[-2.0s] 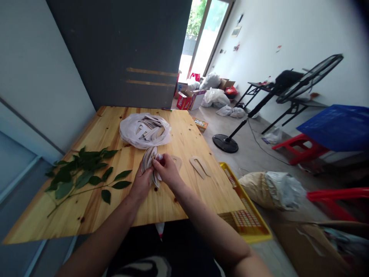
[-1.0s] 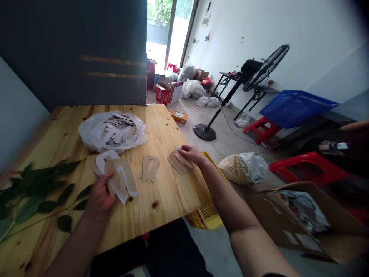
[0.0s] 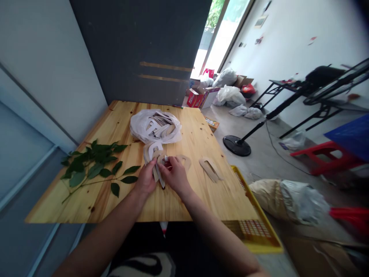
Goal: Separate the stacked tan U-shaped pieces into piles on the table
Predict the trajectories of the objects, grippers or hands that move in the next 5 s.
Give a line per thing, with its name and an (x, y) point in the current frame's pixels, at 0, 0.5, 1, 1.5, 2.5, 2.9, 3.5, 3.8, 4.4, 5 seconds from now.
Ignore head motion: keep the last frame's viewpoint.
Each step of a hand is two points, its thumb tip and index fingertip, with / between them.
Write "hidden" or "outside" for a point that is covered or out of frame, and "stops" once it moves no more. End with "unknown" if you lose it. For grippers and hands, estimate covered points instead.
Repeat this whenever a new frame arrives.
tan U-shaped piece: hidden hidden (164, 168) (171, 166) (187, 160) (188, 166) stops
left hand: (157, 157)/(159, 156) (160, 160)/(159, 156) (159, 161)/(158, 157) (161, 162)/(160, 159) (152, 160)/(152, 154) (153, 160)/(153, 154) (149, 155)/(155, 153) (150, 155)/(156, 153) (154, 157)/(156, 155) (155, 156)/(157, 154)
right hand: (159, 164)/(164, 165) (164, 163)/(166, 168) (167, 162)/(167, 161) (174, 161)/(174, 163) (190, 157)/(189, 157) (189, 157)/(188, 156) (171, 159)/(171, 160) (161, 162)/(162, 159) (155, 167)/(159, 167) (157, 164)/(160, 166)

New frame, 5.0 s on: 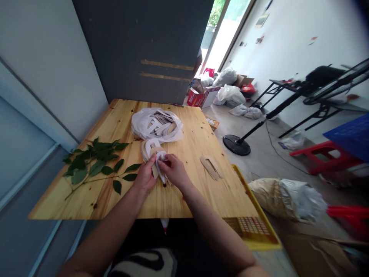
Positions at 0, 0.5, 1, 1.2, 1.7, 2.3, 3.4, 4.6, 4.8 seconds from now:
tan U-shaped piece: hidden hidden hidden hidden hidden (167, 163) (219, 163) (212, 167) (212, 167)
right hand: (159, 162)/(162, 164) (161, 161)/(164, 165) (159, 163)/(163, 165) (162, 162)/(164, 164) (160, 163)/(165, 166) (165, 160)/(168, 164) (220, 155)/(221, 158) (163, 160)/(164, 154) (164, 160)/(163, 156)

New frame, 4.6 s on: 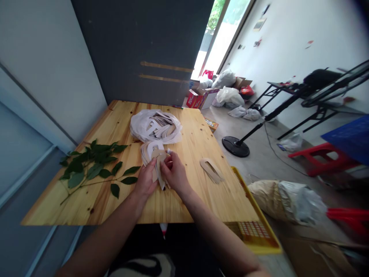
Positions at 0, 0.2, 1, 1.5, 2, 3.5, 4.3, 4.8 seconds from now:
stack of tan and white U-shaped pieces: (157, 166) (157, 166) (149, 162) (144, 161) (154, 165) (159, 164) (158, 166) (152, 162)
tan U-shaped piece: hidden (161, 169) (194, 169) (169, 171) hidden hidden hidden (172, 173)
tan U-shaped piece: hidden hidden hidden hidden hidden hidden (164, 169) (221, 169)
left hand: (157, 157)/(158, 153) (157, 157)/(158, 154) (142, 155)/(142, 150) (138, 152)/(137, 148) (149, 152)/(148, 150) (160, 163)/(155, 155) (158, 158)/(155, 152) (150, 157)/(146, 150)
right hand: (162, 163)/(163, 156) (164, 163)/(162, 159) (198, 157)/(199, 156) (172, 160)/(174, 161) (165, 159)/(164, 154) (160, 159)/(163, 164) (165, 161)/(170, 167) (222, 158)/(222, 160)

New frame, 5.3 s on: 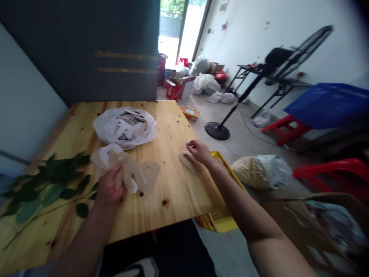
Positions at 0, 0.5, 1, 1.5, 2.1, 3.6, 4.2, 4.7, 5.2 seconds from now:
stack of tan and white U-shaped pieces: (124, 171) (126, 175) (119, 167) (114, 161) (114, 161) hidden (120, 167) (123, 167) (124, 169)
tan U-shaped piece: hidden (135, 173) (139, 172) (147, 176) stops
tan U-shaped piece: hidden hidden hidden hidden hidden (182, 161) (192, 159) (190, 163) (190, 163)
right hand: (186, 147)/(188, 148) (135, 166)/(133, 161) (140, 164)/(145, 167) (153, 165)/(159, 168) (155, 163)/(158, 162) (188, 153)/(189, 156) (191, 152)/(193, 151) (187, 147)/(189, 148) (141, 160)/(143, 162)

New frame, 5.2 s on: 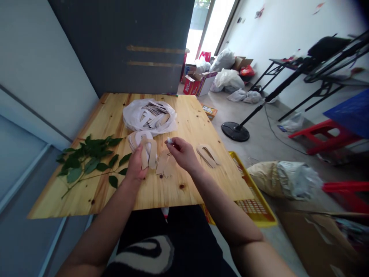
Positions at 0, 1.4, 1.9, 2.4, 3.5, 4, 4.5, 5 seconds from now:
stack of tan and white U-shaped pieces: (148, 152) (144, 146) (139, 144) (149, 144) (149, 147) (149, 147) stops
tan U-shaped piece: hidden (165, 160) (167, 163) (165, 167) stops
left hand: (143, 144)/(147, 141) (139, 143)/(142, 138) (136, 142)/(139, 136) (150, 147)/(153, 141) (150, 148)/(153, 142) stops
right hand: (167, 144)/(167, 147) (171, 152)/(176, 153) (175, 153)/(175, 154) (151, 145)/(155, 148) stops

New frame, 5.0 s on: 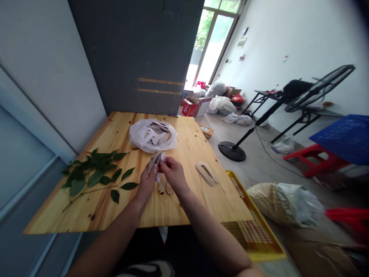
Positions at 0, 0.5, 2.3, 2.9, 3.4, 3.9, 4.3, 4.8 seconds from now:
tan U-shaped piece: hidden hidden (174, 164) (209, 171) stops
right hand: (157, 161)/(159, 165) (157, 162)/(158, 164) (183, 163)/(184, 164) (209, 163)/(210, 165) (172, 166)/(170, 168) (165, 160)/(163, 155) (169, 161)/(168, 158) (168, 160)/(168, 158)

